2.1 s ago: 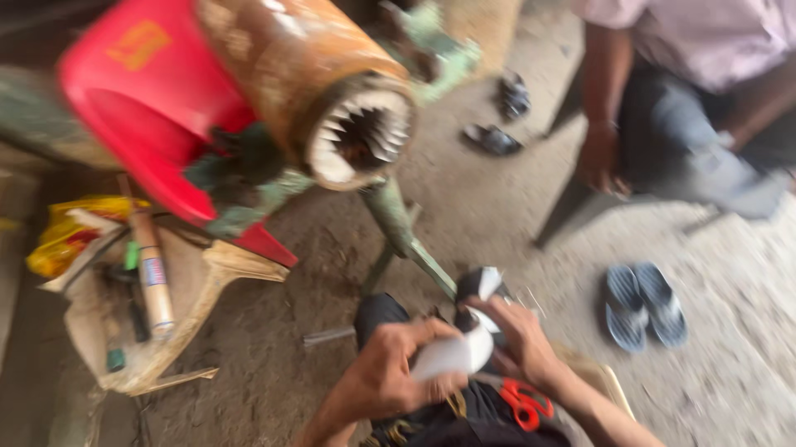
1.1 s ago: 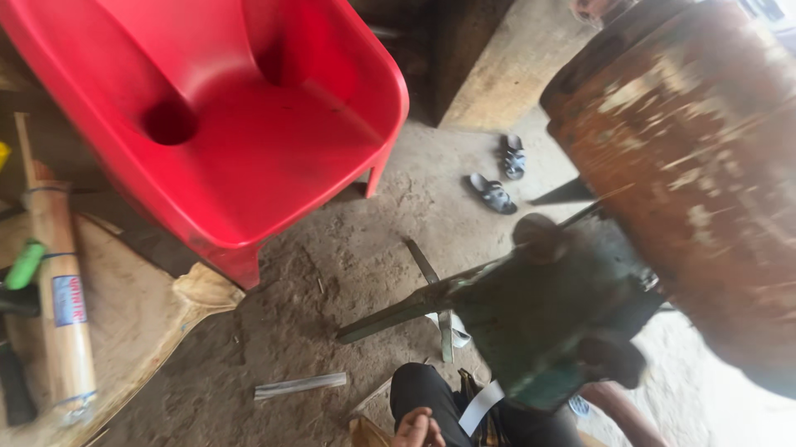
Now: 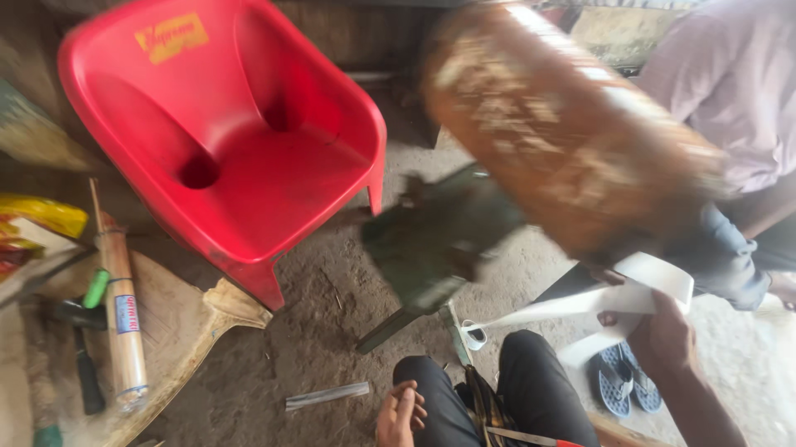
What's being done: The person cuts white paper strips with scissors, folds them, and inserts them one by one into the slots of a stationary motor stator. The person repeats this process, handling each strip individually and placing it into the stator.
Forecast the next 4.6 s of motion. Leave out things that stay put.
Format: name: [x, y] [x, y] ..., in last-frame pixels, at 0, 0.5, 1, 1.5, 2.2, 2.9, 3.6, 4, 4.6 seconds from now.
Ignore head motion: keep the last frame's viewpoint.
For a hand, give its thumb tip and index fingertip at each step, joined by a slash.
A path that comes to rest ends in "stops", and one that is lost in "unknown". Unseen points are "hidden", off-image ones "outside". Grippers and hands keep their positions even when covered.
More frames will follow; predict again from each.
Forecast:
short white paper strip: [647, 279] [567, 419] [615, 361] [754, 310] outside [580, 420] [559, 441] outside outside
long white paper strip: [547, 310] [673, 414] [729, 310] [777, 363] [605, 392] outside outside outside outside
left hand: [408, 385]/[416, 381] [544, 359]/[568, 343] [660, 406]/[667, 408] [734, 406]/[687, 384] [544, 400]/[542, 398] [563, 439]/[567, 445] [523, 392]/[530, 364] [552, 424]/[565, 389] [587, 430]/[597, 402]
right hand: [654, 287]/[626, 277] [571, 388]/[570, 341] [639, 286]/[622, 263] outside outside/[584, 444] [602, 435]/[596, 386] [653, 403]/[636, 410] [565, 423]/[564, 396] [575, 431]/[588, 411]

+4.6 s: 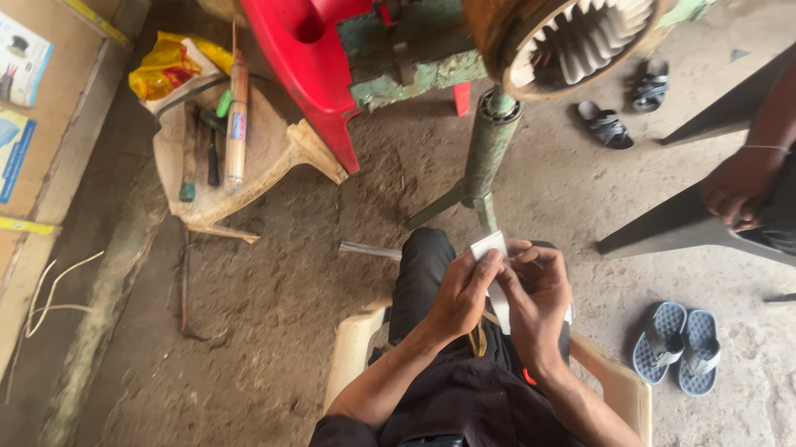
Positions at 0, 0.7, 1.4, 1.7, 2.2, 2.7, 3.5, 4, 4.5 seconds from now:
red-handled scissors: [527, 375] [527, 375] [527, 375] [527, 375] [527, 375] [527, 375] [527, 375] [527, 375] [535, 355]
short white paper strip: [496, 276] [505, 282] [501, 282] [502, 283] [487, 253] [465, 213] [405, 248] [432, 289] [410, 288]
long white paper strip: [567, 314] [570, 316] [569, 320] [571, 321] [570, 325] [527, 310] [571, 316] [521, 250] [519, 257]
left hand: [493, 251]/[523, 245] [503, 245]/[521, 233] [503, 236]/[524, 227] [505, 237]/[526, 229] [474, 202]/[500, 199] [431, 146]/[456, 133] [510, 267]/[510, 231] [473, 243]/[471, 236] [459, 244]/[457, 245]
right hand: [500, 267]/[520, 257] [505, 268]/[501, 259] [503, 269]/[496, 256] [505, 271]/[497, 256] [488, 279]/[480, 274] [504, 269]/[489, 277] [488, 272]/[489, 276] [535, 257]/[544, 240] [550, 388]/[554, 360]

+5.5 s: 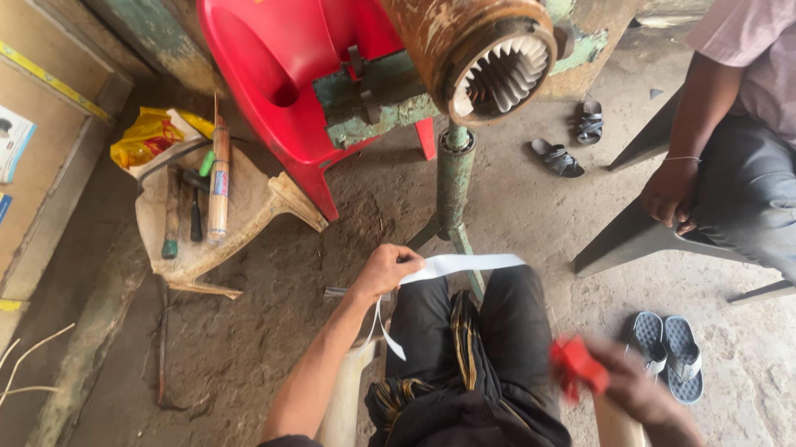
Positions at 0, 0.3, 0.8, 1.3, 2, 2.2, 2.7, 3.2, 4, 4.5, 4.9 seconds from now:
red-handled scissors: [575, 363] [601, 316] [449, 365] [511, 295] [547, 337] [504, 376] [449, 356] [450, 358] [449, 357] [451, 356] [453, 350]
short white paper strip: [382, 317] [387, 322] [373, 346] [359, 273] [303, 341] [365, 339] [370, 359] [373, 361] [373, 359] [380, 354] [393, 347]
long white paper strip: [473, 262] [460, 266] [444, 278] [431, 202] [388, 270] [426, 273] [422, 273] [428, 284] [425, 280] [419, 266] [409, 260]
left hand: [424, 263]/[423, 264] [424, 265]/[424, 266] [419, 284]/[420, 282] [379, 205]/[380, 199] [356, 284]/[359, 277] [419, 284]/[419, 279] [422, 300]/[420, 294] [425, 301]/[425, 297] [425, 299]/[426, 295] [425, 298]/[424, 295] [431, 298]/[430, 293]
right hand: [581, 371]/[558, 359] [647, 287]/[568, 291] [464, 399]/[439, 352] [518, 313]/[513, 298] [577, 373]/[548, 326] [533, 413]/[494, 372] [466, 397]/[443, 347] [466, 397]/[447, 348] [464, 394]/[448, 346] [462, 396]/[453, 348] [462, 388]/[454, 341]

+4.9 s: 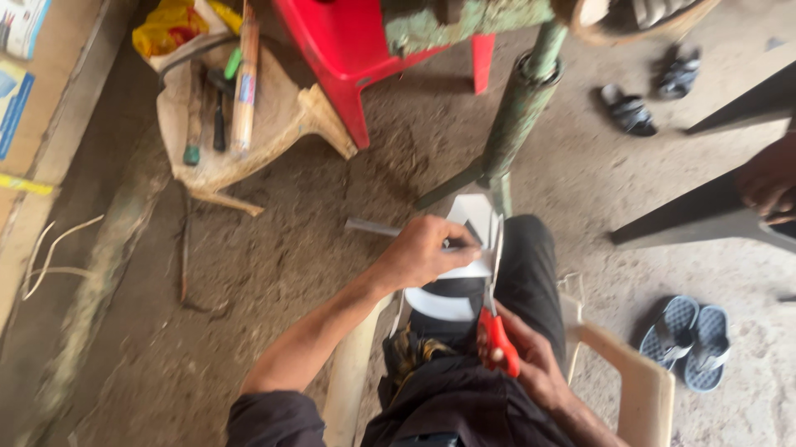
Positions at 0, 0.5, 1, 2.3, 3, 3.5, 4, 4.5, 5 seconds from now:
red-handled scissors: [493, 313] [532, 349] [543, 356] stops
short white paper strip: [429, 300] [427, 279] [569, 165] [454, 259] [453, 280] [454, 276] [464, 266] [480, 274] [477, 249]
long white paper strip: [475, 211] [521, 267] [521, 267] [521, 267] [549, 218] [767, 180] [705, 76] [527, 218] [508, 268]
left hand: [482, 254]/[480, 248] [495, 211]/[495, 208] [589, 141]/[581, 147] [460, 220]/[468, 229] [460, 241]/[473, 256] [470, 231]/[487, 242] [477, 226]/[490, 236] [468, 222]/[477, 229] [461, 212]/[471, 223]
right hand: [493, 352]/[490, 300] [544, 370]/[532, 343] [570, 299]/[567, 267] [451, 250]/[464, 239] [501, 240]/[491, 234] [594, 191]/[565, 169] [560, 190]/[537, 174] [507, 259]/[505, 254] [483, 278]/[475, 267]

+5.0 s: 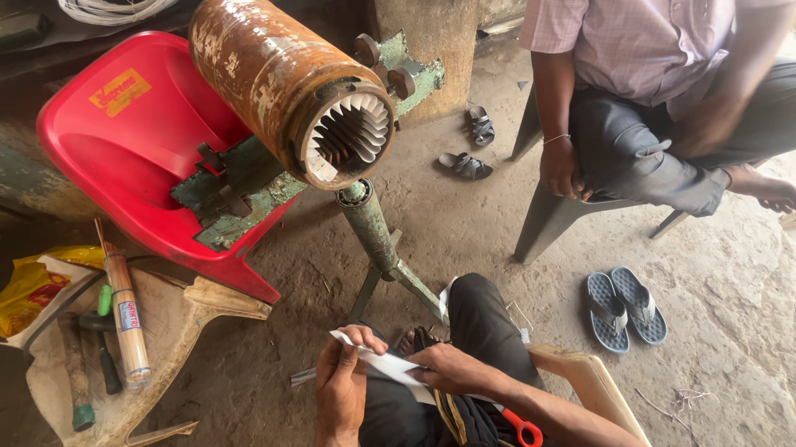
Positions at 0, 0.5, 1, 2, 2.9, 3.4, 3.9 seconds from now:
short white paper strip: [379, 363] [392, 374] [376, 334] [402, 361] [417, 354] [420, 342] [423, 351]
long white paper strip: [404, 369] [395, 339] [403, 330] [403, 316] [427, 295] stops
left hand: [350, 340]/[363, 343] [352, 330]/[357, 306] [370, 319]/[379, 318] [388, 315]/[393, 305] [386, 314]/[387, 307] [397, 323]/[395, 316] [395, 322]/[392, 316]
right hand: [414, 375]/[404, 368] [412, 354]/[401, 352] [421, 316]/[410, 311] [410, 326]/[410, 312] [417, 331]/[414, 325] [418, 322]/[420, 315] [418, 323]/[417, 316]

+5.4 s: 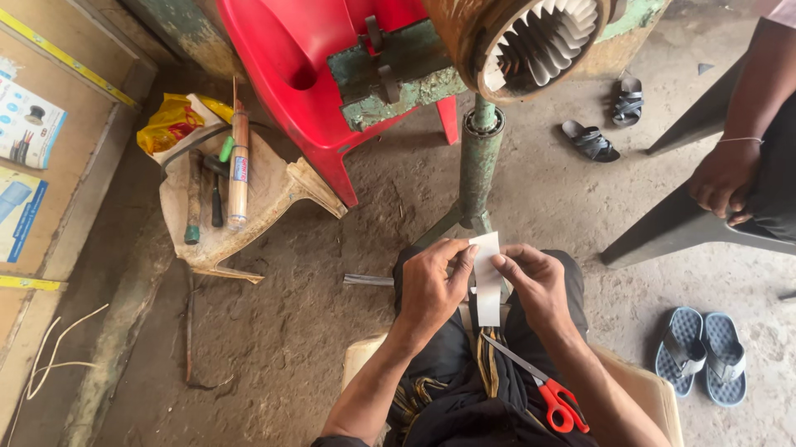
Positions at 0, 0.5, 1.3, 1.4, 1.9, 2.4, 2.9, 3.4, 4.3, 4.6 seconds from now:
short white paper strip: [488, 279] [490, 287] [486, 244] [477, 230] [445, 222] [448, 240] [443, 232] [448, 224] [417, 215] [401, 237]
left hand: [475, 248]/[473, 245] [496, 233]/[517, 236] [477, 180]/[500, 193] [464, 167]/[489, 181] [418, 151]/[443, 163] [420, 168]/[441, 183] [413, 164]/[439, 171] [443, 195]/[467, 214] [393, 181]/[415, 190] [413, 233]/[355, 206]
right hand: [497, 260]/[491, 258] [500, 257]/[495, 257] [477, 258]/[470, 251] [470, 242]/[458, 244] [451, 253]/[445, 273] [450, 279]/[440, 283] [453, 255]/[449, 279] [458, 252]/[453, 274] [456, 267]/[447, 283] [461, 277]/[460, 295]

